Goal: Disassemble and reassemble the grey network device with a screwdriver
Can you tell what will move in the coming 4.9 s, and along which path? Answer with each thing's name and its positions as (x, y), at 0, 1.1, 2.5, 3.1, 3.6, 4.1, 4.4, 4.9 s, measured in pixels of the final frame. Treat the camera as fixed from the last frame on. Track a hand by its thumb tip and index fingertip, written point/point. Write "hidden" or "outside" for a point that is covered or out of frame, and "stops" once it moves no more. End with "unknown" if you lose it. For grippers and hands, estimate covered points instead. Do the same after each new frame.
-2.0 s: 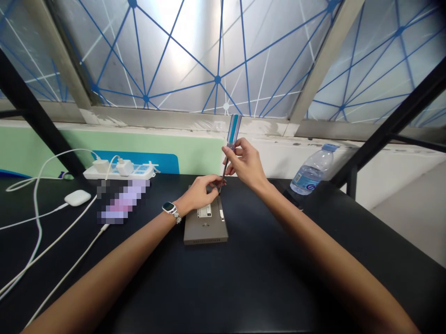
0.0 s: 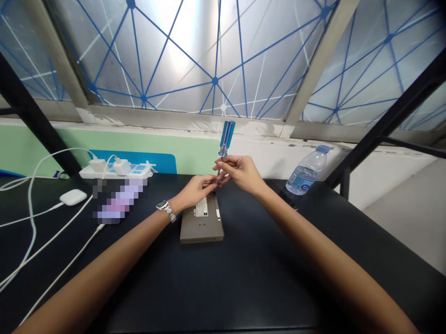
left hand: (219, 185)/(225, 183) (219, 183)/(220, 187) (219, 183)/(216, 183) (220, 184)/(217, 183) (218, 187)/(220, 186) (219, 185)/(219, 188) (219, 185)/(218, 185) (218, 187)/(219, 190)
right hand: (218, 163)/(216, 166) (216, 170)/(212, 168) (214, 171)/(218, 173) (213, 173)/(217, 167) (214, 173)/(214, 174) (213, 173)/(213, 170) (216, 174)/(218, 176) (219, 176)/(214, 173)

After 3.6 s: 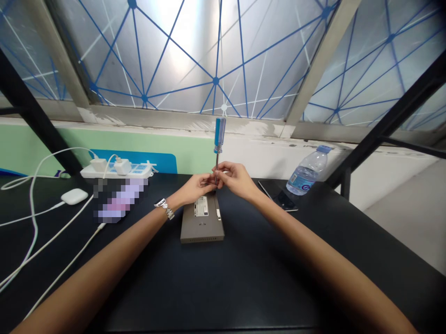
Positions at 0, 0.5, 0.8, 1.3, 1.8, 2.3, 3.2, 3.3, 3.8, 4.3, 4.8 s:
blue-handled screwdriver: (217, 153) (220, 153) (219, 153) (219, 153) (221, 152) (229, 152) (258, 196) (258, 197) (255, 199) (257, 199) (255, 194)
tiny silver screw: hidden hidden hidden hidden hidden hidden (213, 206) (214, 206) (214, 204) (167, 200) hidden
left hand: (219, 186)/(221, 186) (220, 185)/(219, 188) (219, 185)/(219, 185) (219, 187)/(219, 190) (219, 187)/(219, 186) (219, 184)/(220, 183) (210, 208)/(213, 209) (210, 209)/(214, 211) (210, 206)/(214, 209) (161, 198)/(162, 204) (196, 202)/(200, 190)
right hand: (215, 173)/(214, 173) (214, 172)/(214, 170) (217, 174)/(218, 175) (220, 176)/(215, 173) (215, 173)/(216, 176) (220, 166)/(220, 167) (242, 199)/(251, 196) (242, 199)/(251, 196) (242, 200)/(249, 198) (242, 199)/(250, 198) (243, 194)/(244, 193)

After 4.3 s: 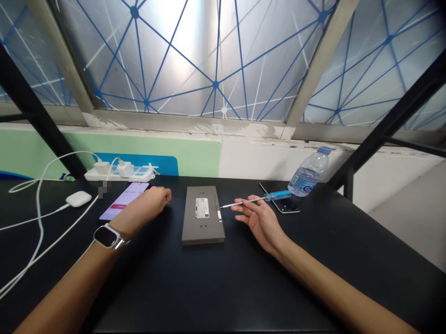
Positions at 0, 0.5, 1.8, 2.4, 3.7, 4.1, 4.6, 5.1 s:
blue-handled screwdriver: (257, 200) (255, 195) (254, 215) stops
grey network device base with circuit board: (203, 214) (204, 214) (213, 214) (223, 195) (217, 217) (216, 224) (215, 225) (214, 227)
grey metal device cover: hidden hidden hidden (225, 184) (249, 198) (217, 164) (210, 183) (213, 182)
left hand: (162, 200)/(164, 206) (197, 204)/(201, 192) (201, 204)/(195, 214) (191, 185)/(198, 193) (212, 205)/(211, 198) (206, 210)/(195, 190) (201, 214)/(197, 194) (213, 199)/(212, 198)
right hand: (243, 200)/(251, 199) (243, 195)/(245, 194) (222, 217)/(226, 219) (242, 212)/(238, 200) (256, 190)/(249, 190) (232, 176)/(226, 173) (221, 188)/(217, 186) (236, 185)/(240, 183)

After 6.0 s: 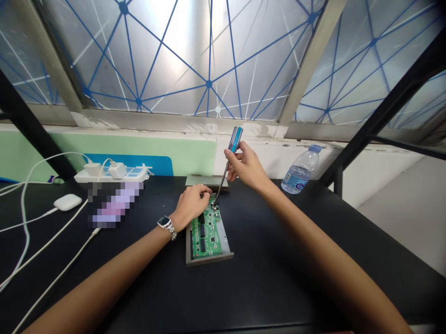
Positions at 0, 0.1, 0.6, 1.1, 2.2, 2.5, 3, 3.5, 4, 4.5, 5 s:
blue-handled screwdriver: (229, 162) (225, 162) (218, 166) (218, 166) stops
left hand: (205, 193)/(212, 194) (204, 193)/(211, 195) (204, 195)/(211, 195) (203, 195)/(211, 196) (204, 196)/(211, 197) (205, 196)/(211, 197) (213, 194)/(220, 186) (213, 191)/(218, 191) stops
right hand: (225, 152)/(231, 153) (221, 152)/(230, 154) (214, 161)/(223, 160) (214, 161)/(224, 161) (212, 164)/(213, 164) (209, 166)/(218, 166) (216, 165)/(213, 164) (206, 164)/(221, 171) (208, 162)/(222, 174) (207, 164)/(219, 174) (207, 164)/(227, 173)

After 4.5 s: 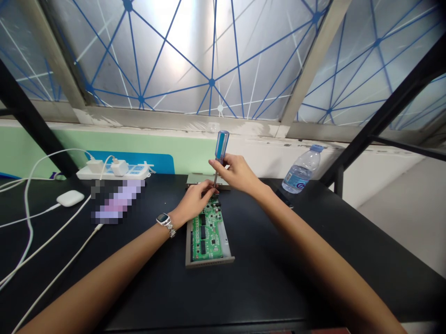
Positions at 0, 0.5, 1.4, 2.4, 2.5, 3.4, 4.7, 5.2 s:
right hand: (210, 162)/(222, 172) (209, 162)/(229, 171) (214, 167)/(218, 169) (216, 176)/(218, 177) (217, 176)/(218, 177) (214, 175)/(214, 177) (211, 177)/(211, 177) (214, 174)/(220, 174)

